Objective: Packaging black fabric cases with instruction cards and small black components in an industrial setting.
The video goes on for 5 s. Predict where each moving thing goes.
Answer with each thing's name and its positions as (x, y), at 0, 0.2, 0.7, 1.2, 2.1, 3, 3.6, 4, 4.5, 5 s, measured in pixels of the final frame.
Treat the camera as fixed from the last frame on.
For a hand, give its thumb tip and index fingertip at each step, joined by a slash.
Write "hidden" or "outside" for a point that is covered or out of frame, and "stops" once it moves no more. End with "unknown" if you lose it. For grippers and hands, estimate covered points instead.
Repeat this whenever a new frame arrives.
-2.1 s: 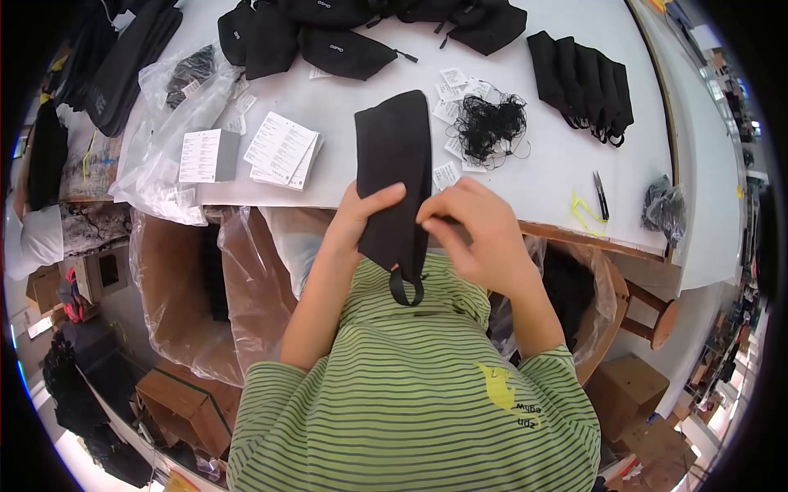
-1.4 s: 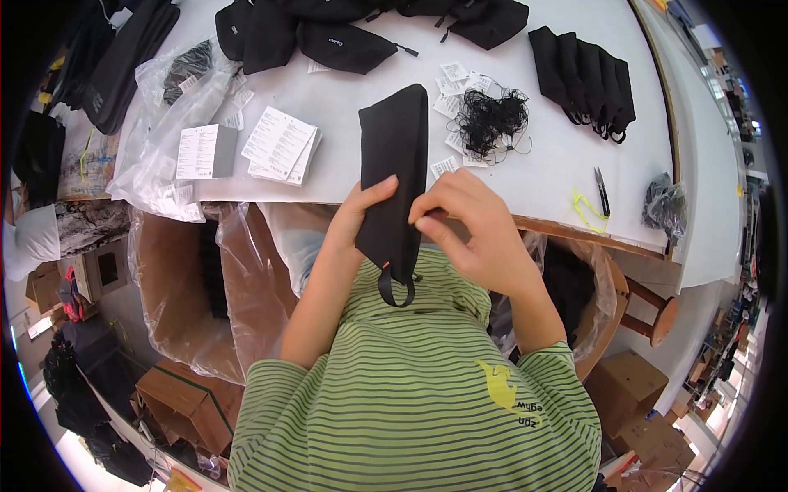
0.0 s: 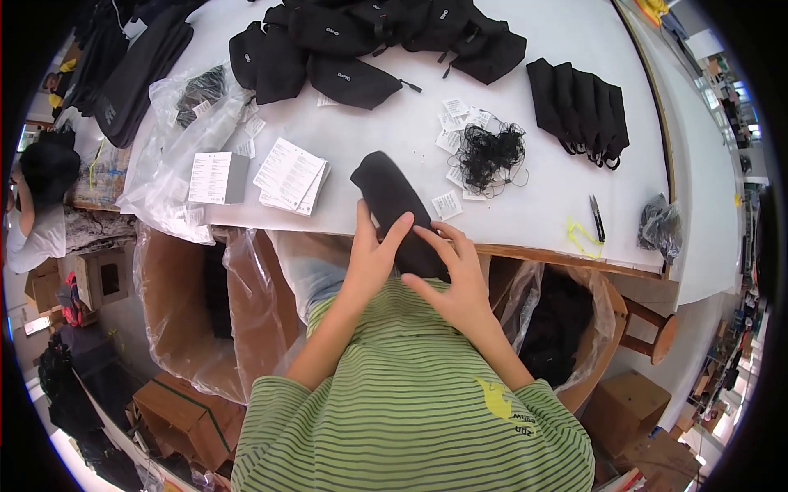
black zippered fabric case: (396, 212) (411, 218) (427, 214) (421, 220) (525, 165) (611, 121) (622, 119) stops
folded gray instruction card: (289, 171) (289, 171) (289, 171) (289, 171) (289, 171) (289, 171) (292, 170) (282, 164) (363, 214) (398, 230)
black tag string: hidden hidden hidden hidden hidden hidden (508, 187) (554, 134) (489, 178) (423, 227)
left hand: (402, 211)/(376, 185) (407, 215)/(377, 190) (399, 191)/(386, 168) (393, 194)/(376, 186) (334, 196)/(339, 184) (267, 190)/(247, 172) (263, 181)/(252, 176) (280, 182)/(272, 166) (365, 210)/(357, 179) (416, 230)/(407, 212)
right hand: (411, 274)/(424, 231) (428, 266)/(432, 228) (459, 246)/(472, 224) (461, 234)/(463, 223) (540, 194)/(547, 175) (624, 134)/(627, 144) (518, 184)/(526, 182) (589, 124)/(587, 126) (492, 162)/(494, 158) (425, 231)/(428, 226)

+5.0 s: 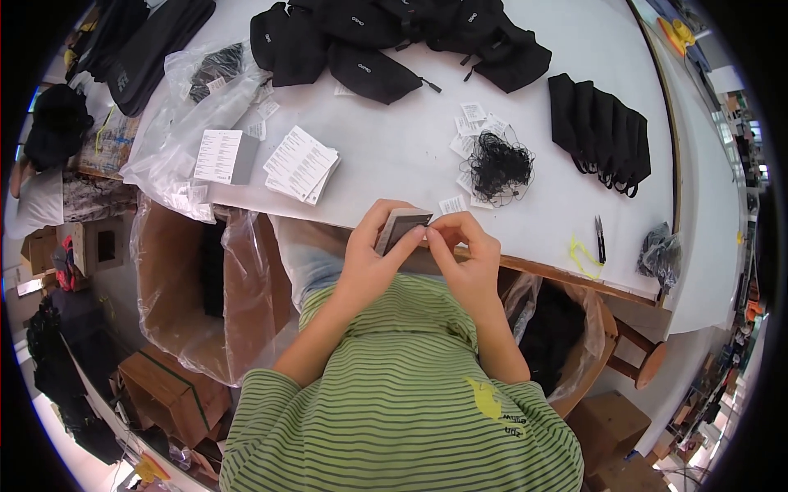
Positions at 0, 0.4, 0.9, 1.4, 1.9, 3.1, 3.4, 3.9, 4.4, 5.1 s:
black zippered fabric case: (392, 17) (392, 17) (392, 17) (391, 4) (427, 62) (421, 171) stops
folded gray instruction card: (404, 230) (406, 239) (402, 278) (439, 262) (449, 216) (421, 249) (421, 258) (409, 269) (420, 258) (416, 260)
black tag string: (428, 229) (430, 224) (417, 250) (439, 228) (462, 214) (418, 233) (427, 241) (404, 243) (410, 236) (412, 233)
left hand: (422, 231)/(415, 212) (419, 235)/(419, 223) (409, 246)/(412, 248) (405, 39)/(377, 29) (422, 106)/(420, 106) (384, 220)/(383, 217) (404, 244)/(406, 238) (396, 247)/(399, 245) (401, 244)/(399, 244) (402, 243)/(400, 239)
right hand: (430, 234)/(434, 229) (432, 230)/(436, 228) (421, 256)/(425, 249) (439, 240)/(440, 241) (461, 224)/(462, 226) (454, 243)/(457, 234) (450, 250)/(450, 237) (405, 251)/(411, 247) (418, 233)/(414, 231) (420, 230)/(414, 228)

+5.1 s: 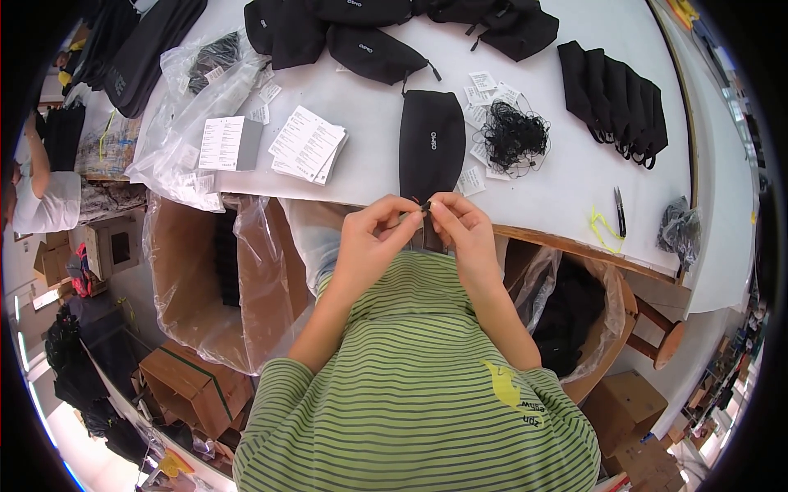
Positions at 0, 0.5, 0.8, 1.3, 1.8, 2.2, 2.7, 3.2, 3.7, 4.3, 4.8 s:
black zippered fabric case: (432, 143) (432, 143) (432, 143) (432, 143) (437, 148) (454, 144) (428, 183) (423, 206) (408, 169) (412, 168) (411, 179)
folded gray instruction card: (432, 236) (433, 236) (435, 234) (436, 242) (455, 243) (476, 279) (473, 271) (470, 263) (467, 255) (523, 260) (584, 209)
black tag string: (426, 208) (426, 207) (423, 207) (427, 214) hidden hidden hidden hidden (483, 204) (504, 209) (518, 195)
right hand: (434, 205)/(428, 203) (434, 204)/(428, 200) (433, 204)/(431, 200) (433, 214)/(434, 212) (433, 192)/(448, 163) (459, 179)/(464, 155) (480, 202)/(470, 188) (474, 217)/(465, 203) (458, 203)/(484, 156) (519, 241)/(514, 233) (575, 210)/(573, 205)

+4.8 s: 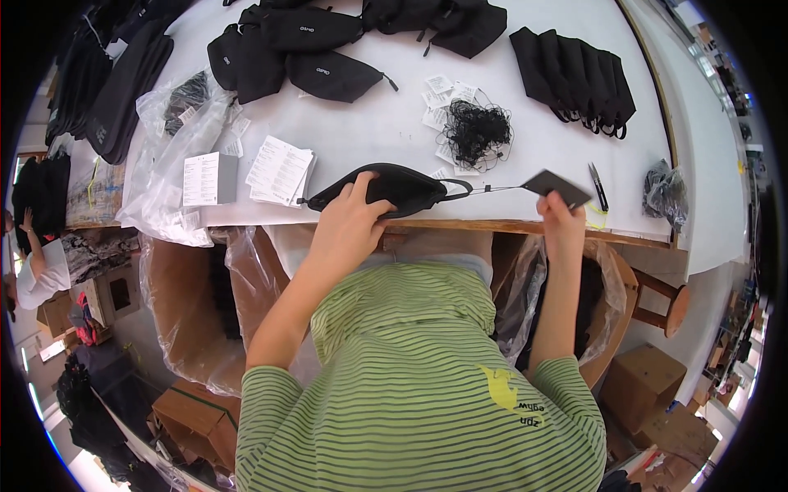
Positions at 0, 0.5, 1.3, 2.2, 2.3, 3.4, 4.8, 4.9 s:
black zippered fabric case: (383, 191) (383, 195) (390, 191) (386, 201) (394, 213) (428, 192) (386, 188) (408, 204)
folded gray instruction card: (557, 189) (494, 134) (467, 136) hidden hidden hidden hidden hidden
black tag string: (489, 188) (476, 187) (498, 118) hidden hidden hidden hidden hidden
left hand: (382, 224)/(390, 210) (380, 227)/(389, 214) (390, 221)/(393, 205) (394, 222)/(397, 211) (402, 218)/(402, 207) (427, 195)/(424, 184) (394, 201)/(388, 179) (416, 215)/(411, 195)
right hand: (548, 192)/(546, 187) (503, 135)/(483, 146) (468, 146)/(463, 164) (424, 235)/(425, 224) (426, 235)/(427, 225) (450, 218)/(458, 210) (460, 190)/(447, 173) (450, 166)/(439, 144)

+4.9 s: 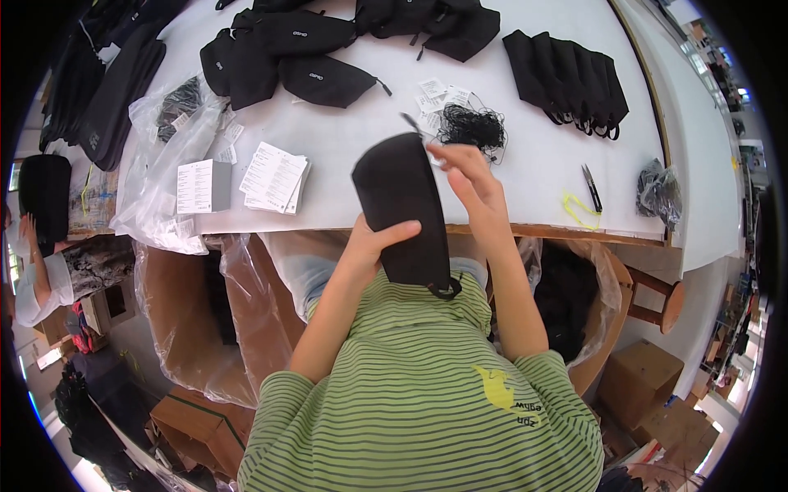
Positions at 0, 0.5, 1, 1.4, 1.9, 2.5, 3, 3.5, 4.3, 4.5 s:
black zippered fabric case: (404, 209) (411, 221) (375, 191) (373, 192) (392, 201) (385, 196) (385, 191) (389, 193) (384, 180) (393, 208)
left hand: (412, 220)/(407, 200) (420, 226)/(418, 205) (369, 186)/(383, 181) (378, 188)/(387, 180) (408, 206)/(400, 190) (403, 204)/(395, 188) (405, 201)/(394, 184) (407, 204)/(396, 188) (394, 194)/(371, 175) (383, 192)/(343, 162)
right hand: (446, 172)/(435, 149) (440, 164)/(445, 159) (419, 253)/(425, 245) (428, 268)/(431, 255) (427, 206)/(445, 140) (429, 224)/(455, 153) (432, 237)/(436, 171) (427, 235)/(431, 178) (406, 252)/(416, 194) (420, 254)/(419, 207)

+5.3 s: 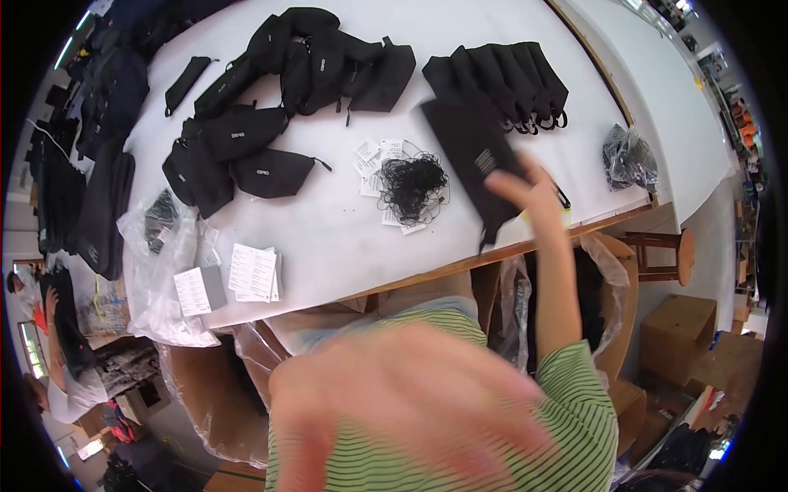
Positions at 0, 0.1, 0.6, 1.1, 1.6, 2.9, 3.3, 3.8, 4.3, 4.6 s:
black zippered fabric case: (474, 157) (553, 90) (563, 91) (561, 74) (564, 82) (557, 79) stops
folded gray instruction card: (252, 269) (252, 269) (252, 269) (252, 269) (252, 269) (261, 265) (287, 252) (337, 254) (349, 273) (364, 307)
black tag string: hidden hidden hidden hidden hidden (430, 114) (428, 114) (363, 256) (371, 255) (372, 274)
left hand: outside/(439, 488) outside outside/(558, 489) outside outside/(575, 468) (249, 278)/(238, 281) (301, 257)/(265, 237) (346, 251)/(326, 236) (357, 275)/(352, 255) (363, 274)/(369, 275)
right hand: (489, 180)/(494, 154) (559, 105)/(563, 95) (567, 87)/(574, 80) (570, 67)/(574, 70) (565, 78)/(574, 91) (436, 81)/(443, 79) (437, 67)/(444, 66) (358, 234)/(360, 226) (372, 253)/(375, 243) (373, 280)/(378, 269)

